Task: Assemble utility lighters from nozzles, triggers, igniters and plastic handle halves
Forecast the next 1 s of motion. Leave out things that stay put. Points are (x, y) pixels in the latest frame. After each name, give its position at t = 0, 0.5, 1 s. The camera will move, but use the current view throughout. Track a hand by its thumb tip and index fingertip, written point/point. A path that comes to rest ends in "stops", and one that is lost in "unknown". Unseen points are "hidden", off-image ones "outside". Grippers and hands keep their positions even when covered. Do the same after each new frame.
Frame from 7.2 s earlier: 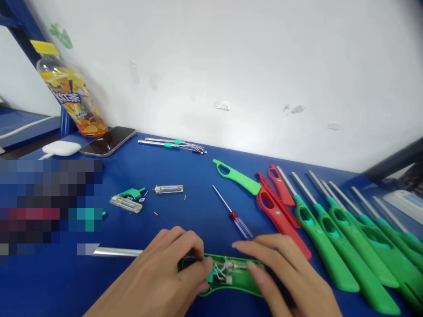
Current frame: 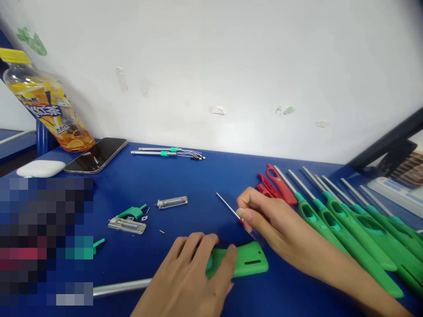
tiny metal screw: (240, 218) (260, 247) hidden
right hand: (236, 205)/(247, 226) (267, 243)/(272, 251) (262, 242)/(265, 251)

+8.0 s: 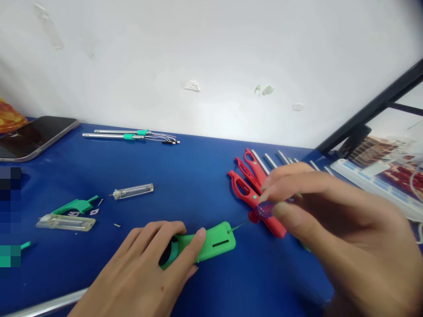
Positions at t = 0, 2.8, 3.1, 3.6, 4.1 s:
screwdriver with red and purple handle: (256, 215) hidden (253, 212) (255, 214) (255, 206)

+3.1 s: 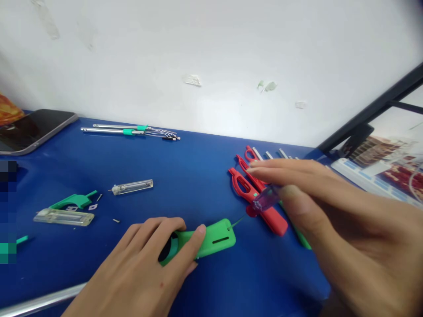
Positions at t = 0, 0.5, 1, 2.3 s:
right hand: (264, 193)/(258, 183) (258, 196)/(248, 181) (260, 197)/(248, 189) (269, 202)/(238, 175)

